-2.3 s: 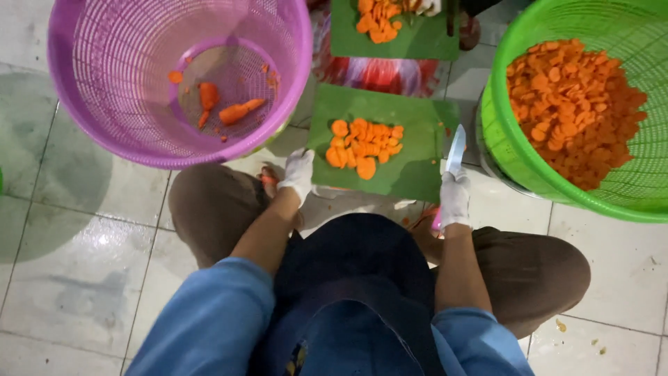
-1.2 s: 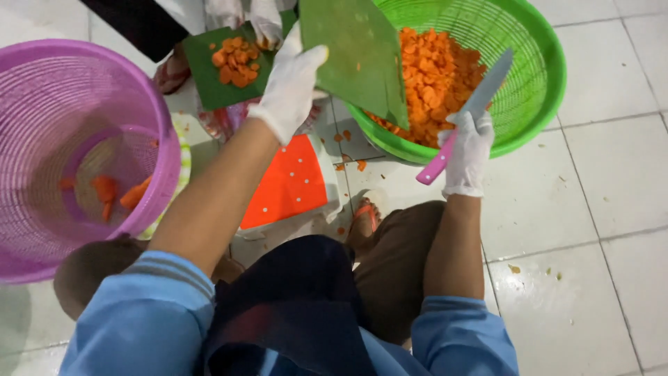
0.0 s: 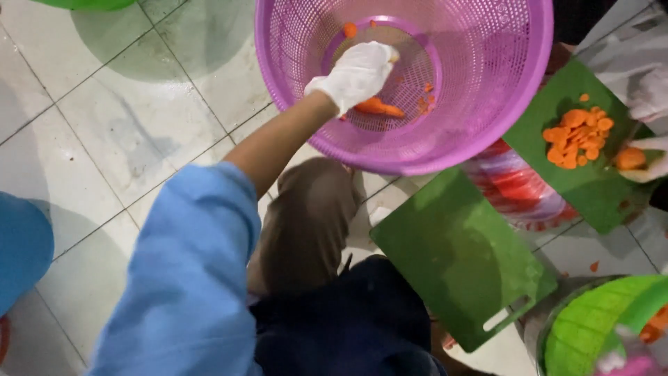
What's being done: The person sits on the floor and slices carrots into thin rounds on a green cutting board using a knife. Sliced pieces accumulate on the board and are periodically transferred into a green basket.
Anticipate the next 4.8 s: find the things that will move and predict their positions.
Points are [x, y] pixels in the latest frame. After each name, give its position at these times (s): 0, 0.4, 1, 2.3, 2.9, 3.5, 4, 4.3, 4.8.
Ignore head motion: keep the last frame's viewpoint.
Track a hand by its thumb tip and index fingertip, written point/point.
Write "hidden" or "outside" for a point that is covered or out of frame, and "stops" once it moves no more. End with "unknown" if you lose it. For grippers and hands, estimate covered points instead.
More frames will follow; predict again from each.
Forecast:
knife with pink handle: hidden hidden [520, 264] [377, 168] [387, 167] [386, 165] [387, 162] [384, 158] [385, 157]
long carrot: [378, 107] [341, 130] [359, 120] [355, 147] [369, 146] stops
left hand: [393, 74]/[395, 73] [330, 126]/[332, 122] [368, 118]/[385, 108] [346, 162]/[348, 139] [361, 162]/[363, 141] [357, 162]/[364, 142] stops

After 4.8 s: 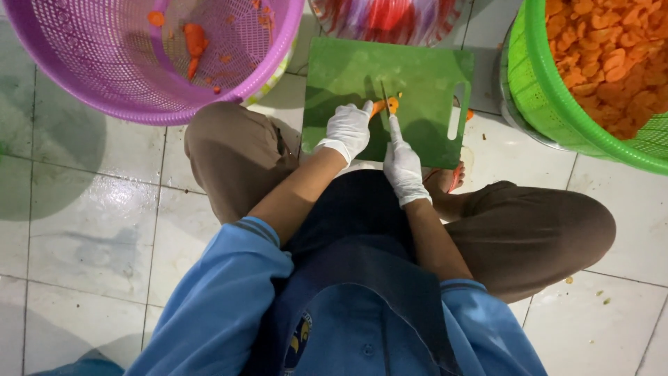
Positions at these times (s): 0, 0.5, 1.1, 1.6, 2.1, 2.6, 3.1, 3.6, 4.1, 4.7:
left hand: [357, 125]/[369, 105] [358, 125]/[368, 105] [358, 124]/[368, 104] [357, 125]/[366, 103] [362, 120]/[362, 105] [367, 113]/[361, 106] [370, 99]/[358, 110] stops
right hand: [390, 147]/[392, 116] [388, 146]/[391, 116] [389, 147]/[389, 116] [380, 139]/[383, 130] [389, 154]/[391, 118] stops

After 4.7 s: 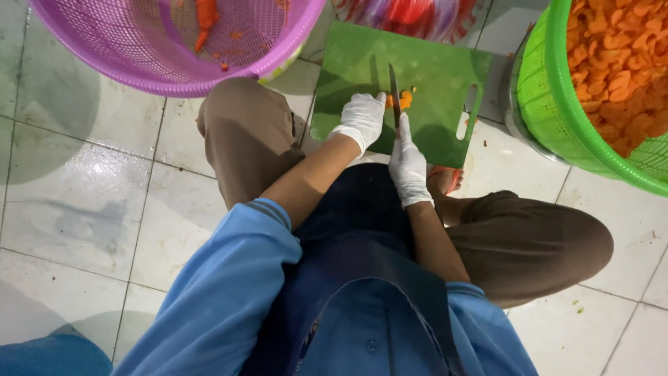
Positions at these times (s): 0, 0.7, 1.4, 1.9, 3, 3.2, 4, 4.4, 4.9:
left hand: [386, 97]/[375, 104] [383, 97]/[372, 107] [369, 118]/[369, 104] [365, 113]/[370, 95] [371, 114]/[376, 98] [371, 115]/[373, 96] [374, 117]/[371, 98] [373, 114]/[373, 97] [371, 112]/[375, 92]

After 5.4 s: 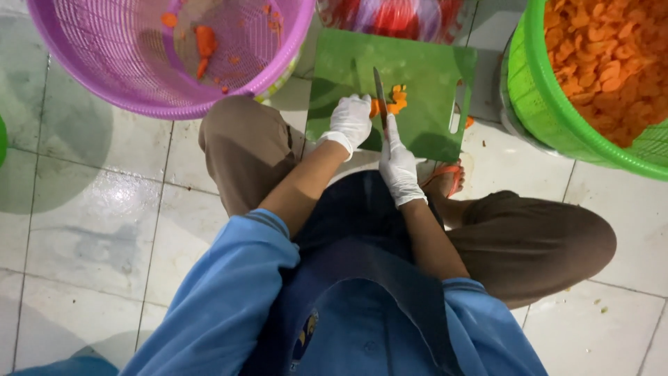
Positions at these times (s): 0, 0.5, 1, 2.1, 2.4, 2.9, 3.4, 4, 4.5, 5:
right hand: [384, 142]/[390, 116] [375, 141]/[380, 119] [383, 152]/[393, 125] [379, 151]/[386, 150] [381, 149]/[389, 148] [379, 141]/[388, 140] [379, 151]/[387, 150] [379, 149]/[386, 148] [382, 148]/[382, 146] [382, 129]/[389, 131]

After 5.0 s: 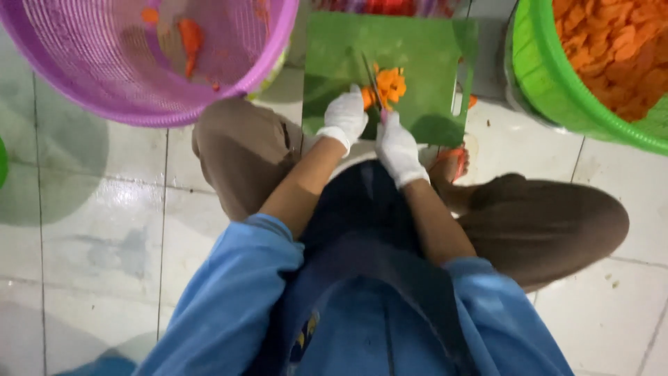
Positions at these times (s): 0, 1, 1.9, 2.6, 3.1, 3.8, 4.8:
knife with pink handle: [379, 100] [376, 108] [374, 114] stops
right hand: [380, 122]/[388, 122] [377, 139]/[384, 136] [376, 140]/[383, 138] [371, 126]/[378, 126] [376, 140]/[384, 138] [370, 124]/[376, 124] [376, 131]/[381, 137]

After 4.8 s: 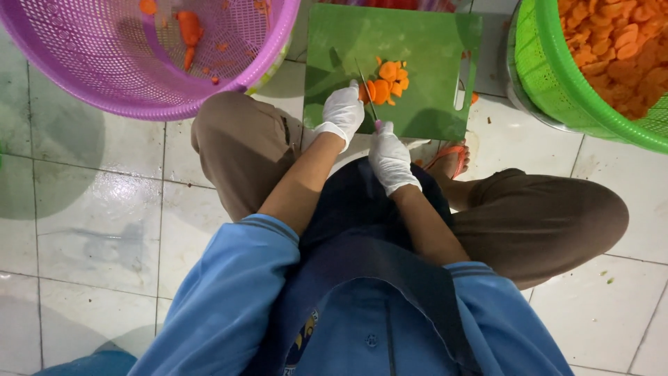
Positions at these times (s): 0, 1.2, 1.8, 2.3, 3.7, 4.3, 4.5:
knife with pink handle: [374, 112] [369, 91] [422, 118] [416, 122] [396, 112] [396, 103] [398, 103]
long carrot: [363, 92] [361, 93] [378, 92] [386, 80] [366, 67] [360, 69] [358, 70]
left hand: [359, 101]/[352, 82] [360, 99]/[359, 89] [373, 103]/[366, 82] [382, 94]/[378, 72] [356, 64]/[355, 59] [357, 69]/[350, 61] [357, 70]/[352, 61]
right hand: [377, 127]/[382, 133] [373, 119]/[384, 115] [419, 145]/[427, 144] [420, 153]/[428, 154] [395, 135]/[402, 135] [398, 130]/[403, 131] [399, 129]/[404, 130]

